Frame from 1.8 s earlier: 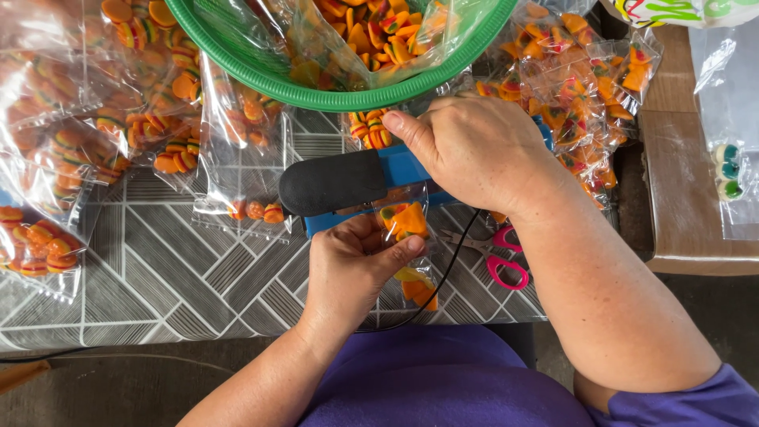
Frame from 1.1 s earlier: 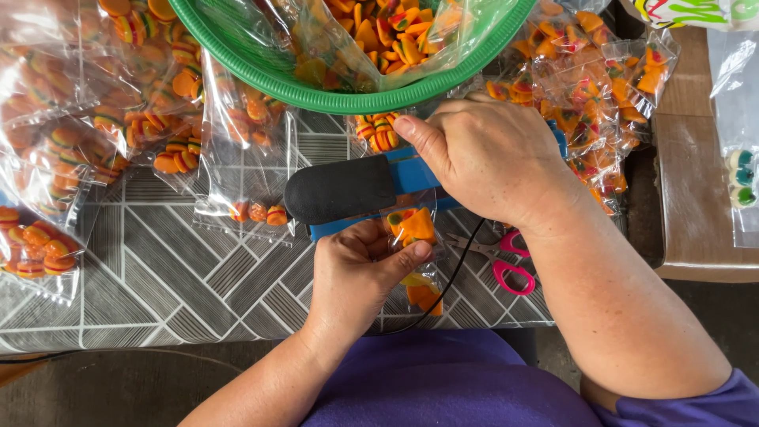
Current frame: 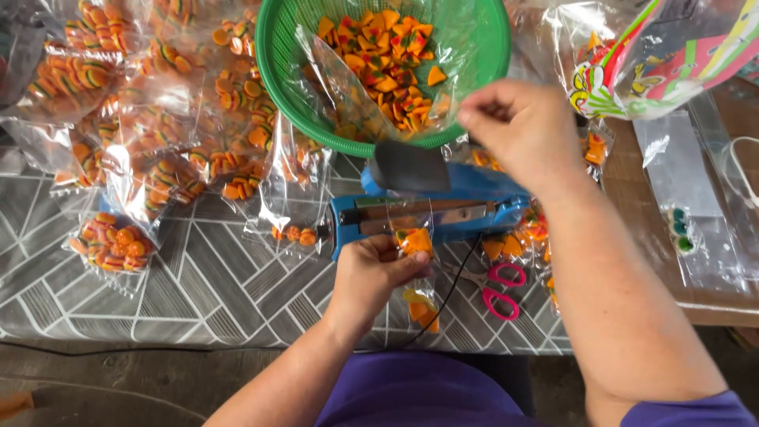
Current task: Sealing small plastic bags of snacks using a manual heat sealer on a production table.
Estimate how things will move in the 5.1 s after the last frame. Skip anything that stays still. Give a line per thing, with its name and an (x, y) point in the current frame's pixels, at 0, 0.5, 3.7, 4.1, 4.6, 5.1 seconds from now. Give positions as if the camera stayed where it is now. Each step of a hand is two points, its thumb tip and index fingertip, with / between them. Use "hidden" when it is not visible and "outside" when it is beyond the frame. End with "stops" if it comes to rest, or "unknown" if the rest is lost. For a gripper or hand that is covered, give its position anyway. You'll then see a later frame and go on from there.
left hand: (431, 255)/(423, 251) (427, 253)/(426, 248) (434, 259)/(429, 246) (437, 269)/(428, 255) stops
right hand: (459, 116)/(458, 111) (391, 95)/(367, 56) unknown

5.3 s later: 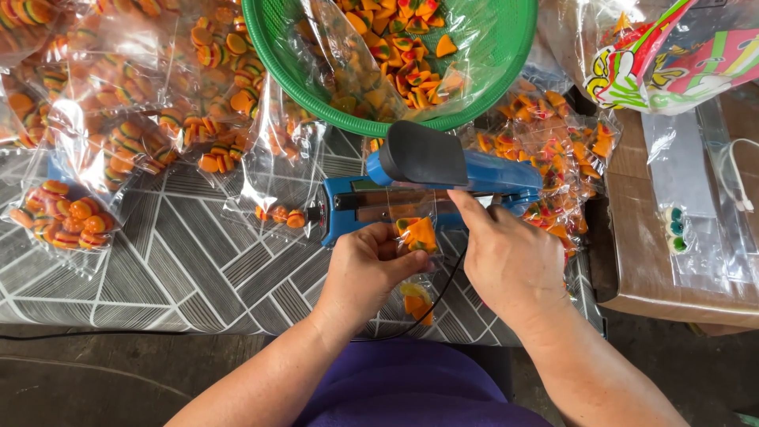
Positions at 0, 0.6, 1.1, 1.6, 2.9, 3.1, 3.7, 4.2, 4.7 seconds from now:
clear plastic strip bag of orange gummies: (417, 238) (415, 234) (417, 228) (414, 218) (416, 263) (416, 259) (463, 275) (468, 278) (472, 280)
pink-handled scissors: (492, 268) (492, 268) (492, 268) (492, 268) (497, 281) (508, 304) (515, 342) (510, 339) (504, 335)
left hand: (427, 255)/(421, 238) (424, 251)/(416, 233) (422, 239)/(409, 208) (418, 228)/(407, 192) (409, 288)/(424, 238) (410, 287)/(426, 227) (448, 316)/(479, 237) (453, 322)/(483, 237) (458, 327)/(487, 241)
right hand: (479, 231)/(454, 190) (438, 217)/(411, 186) (467, 217)/(451, 205) (437, 204)/(417, 204) (498, 295)/(494, 261) (508, 326)/(499, 292) (506, 382)/(487, 340) (505, 378)/(492, 339) (495, 374)/(485, 336)

